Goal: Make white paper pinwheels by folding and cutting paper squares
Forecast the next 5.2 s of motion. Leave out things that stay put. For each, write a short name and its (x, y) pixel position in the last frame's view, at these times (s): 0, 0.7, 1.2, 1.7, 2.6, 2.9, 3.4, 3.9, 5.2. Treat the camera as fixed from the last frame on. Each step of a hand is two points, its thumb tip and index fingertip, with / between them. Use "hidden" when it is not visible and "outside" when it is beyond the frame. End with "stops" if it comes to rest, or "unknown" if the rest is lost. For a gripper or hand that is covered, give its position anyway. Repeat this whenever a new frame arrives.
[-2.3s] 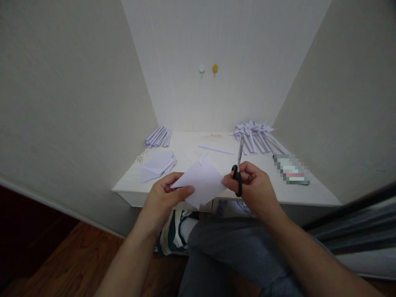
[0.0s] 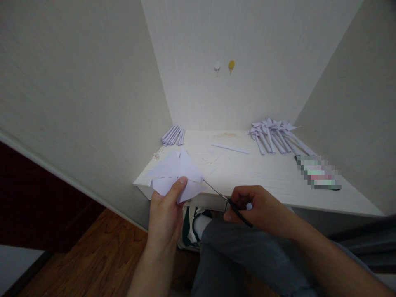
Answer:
white paper square with diagonal cuts: (178, 177) (178, 176) (178, 176) (178, 175) (178, 177) (180, 166) (220, 200) (219, 176) (182, 177)
black-handled scissors: (226, 199) (227, 199) (227, 199) (227, 198) (228, 199) (240, 179) (257, 173) (263, 166) (241, 190)
left hand: (186, 174)/(176, 162) (186, 174)/(175, 162) (186, 173)/(176, 162) (186, 174)/(177, 162) (185, 172)/(177, 162) (189, 168)/(185, 159) (221, 203)/(224, 200) (225, 182)/(221, 177) (187, 176)/(183, 162)
right hand: (223, 217)/(233, 214) (223, 217)/(234, 214) (223, 216)/(234, 214) (223, 217)/(234, 213) (225, 214)/(238, 214) (232, 198)/(239, 194) (239, 192)/(250, 185) (239, 181)/(251, 178) (233, 207)/(234, 214)

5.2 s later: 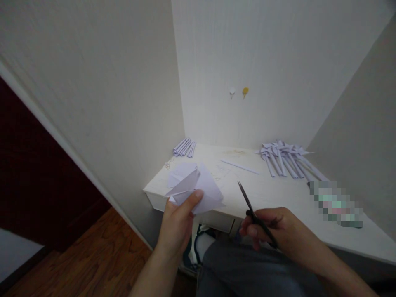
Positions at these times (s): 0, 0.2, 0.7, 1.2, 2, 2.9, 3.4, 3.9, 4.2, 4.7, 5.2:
white paper square with diagonal cuts: (196, 190) (231, 214) (239, 223) (206, 185) (196, 185) (197, 186) (198, 188) (227, 222) (229, 204) (228, 202) (206, 188)
black-handled scissors: (251, 211) (258, 241) (249, 242) (248, 209) (241, 221) (237, 222) (249, 208) (270, 207) (275, 200) (269, 201) (253, 211)
left hand: (202, 190)/(197, 175) (229, 212)/(229, 200) (237, 221)/(236, 221) (212, 185)/(206, 175) (203, 185)/(199, 178) (204, 186)/(201, 182) (204, 187)/(201, 184) (230, 222)/(228, 222) (230, 201)/(228, 194) (236, 204)/(232, 199) (214, 189)/(208, 178)
right hand: (242, 228)/(243, 236) (235, 240)/(239, 244) (241, 274)/(240, 264) (243, 227)/(246, 226) (238, 243)/(251, 242) (238, 243)/(252, 247) (242, 229)/(250, 227) (249, 220)/(257, 216) (251, 209)/(260, 207) (246, 213)/(255, 211) (241, 232)/(247, 228)

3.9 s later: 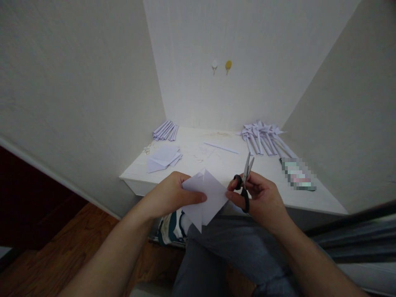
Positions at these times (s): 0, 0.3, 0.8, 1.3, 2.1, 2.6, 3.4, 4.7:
white paper square with diagonal cuts: (205, 197) (207, 180) (206, 179) (183, 167) (176, 166) (176, 166) (177, 169) (209, 185)
black-handled scissors: (244, 179) (250, 172) (244, 174) (230, 185) (219, 195) (220, 195) (226, 189) (244, 172)
left hand: (207, 197)/(206, 197) (207, 178)/(206, 172) (213, 180)/(211, 176) (191, 167)/(186, 158) (182, 163)/(177, 154) (183, 164)/(178, 153) (183, 168)/(182, 164) (204, 181)/(197, 172)
right hand: (225, 194)/(233, 189) (228, 183)/(237, 181) (223, 188)/(232, 185) (217, 205)/(223, 201) (213, 211)/(218, 215) (213, 212)/(220, 216) (217, 202)/(228, 204) (227, 190)/(235, 184)

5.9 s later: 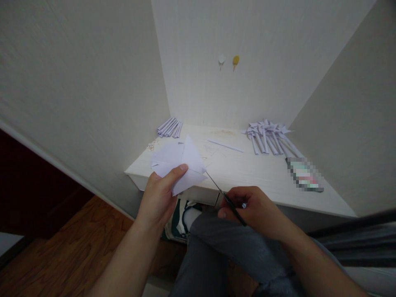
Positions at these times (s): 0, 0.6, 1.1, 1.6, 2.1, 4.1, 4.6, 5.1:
white paper square with diagonal cuts: (182, 164) (181, 164) (182, 164) (183, 164) (181, 176) hidden (135, 192) (130, 197)
black-handled scissors: (224, 195) (224, 194) (224, 194) (224, 194) (237, 185) (242, 164) (247, 164) (247, 164)
left hand: (189, 165)/(181, 152) (187, 163)/(180, 150) (188, 163)/(182, 151) (188, 164)/(181, 150) (188, 175)/(183, 167) unknown
right hand: (217, 214)/(224, 214) (217, 211)/(228, 214) (217, 211)/(229, 215) (217, 211)/(235, 218) (233, 194)/(243, 199) (243, 167)/(248, 170) (220, 149)/(219, 149) (199, 157)/(201, 156)

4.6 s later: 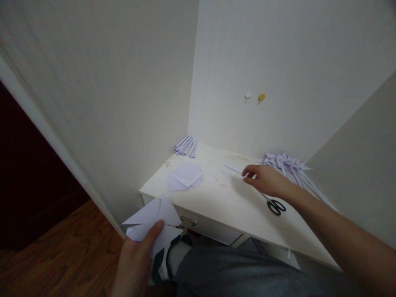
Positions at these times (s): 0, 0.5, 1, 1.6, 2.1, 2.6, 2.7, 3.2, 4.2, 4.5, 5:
white paper square with diagonal cuts: (155, 223) (146, 228) (145, 231) (150, 210) (139, 217) (200, 195) (218, 194) (239, 191) (241, 224) (241, 226) (241, 220)
left hand: (160, 223)/(158, 214) (152, 225)/(149, 218) (149, 228)/(146, 222) (155, 208)/(154, 208) (148, 210)/(147, 209) (208, 192)/(201, 186) (227, 191)/(218, 184) (241, 194)/(229, 184) (243, 201)/(243, 201) (249, 200)/(248, 207) (245, 193)/(245, 201)
right hand: (246, 183)/(244, 181) (218, 185)/(220, 183) (219, 176)/(218, 178) (178, 162)/(179, 159) (174, 156)/(176, 153) (226, 172)/(219, 172) (234, 178)/(229, 179) (251, 179)/(250, 189) (243, 207)/(251, 217) (242, 205)/(251, 217) (264, 194)/(254, 193)

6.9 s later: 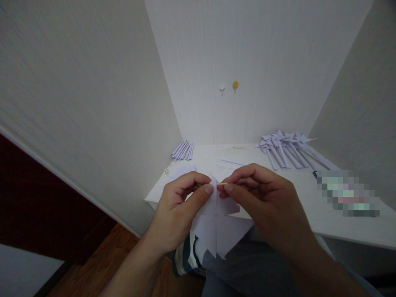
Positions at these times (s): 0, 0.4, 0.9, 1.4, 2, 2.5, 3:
white paper square with diagonal cuts: (217, 216) (216, 216) (218, 218) (223, 213) (220, 212) (218, 230) (218, 232)
small thin toothpick: (222, 184) (220, 186) (221, 190) (221, 190) (222, 191) (221, 191) (219, 192)
left hand: (212, 186)/(215, 188) (214, 190)/(218, 191) (217, 192)/(220, 194) (219, 192)/(222, 199) (218, 193)/(217, 195) stops
right hand: (222, 185)/(227, 185) (223, 188)/(217, 186) (225, 193)/(219, 192) (227, 193)/(221, 196) (226, 192)/(219, 195) (224, 189)/(218, 191) (222, 192)/(213, 190)

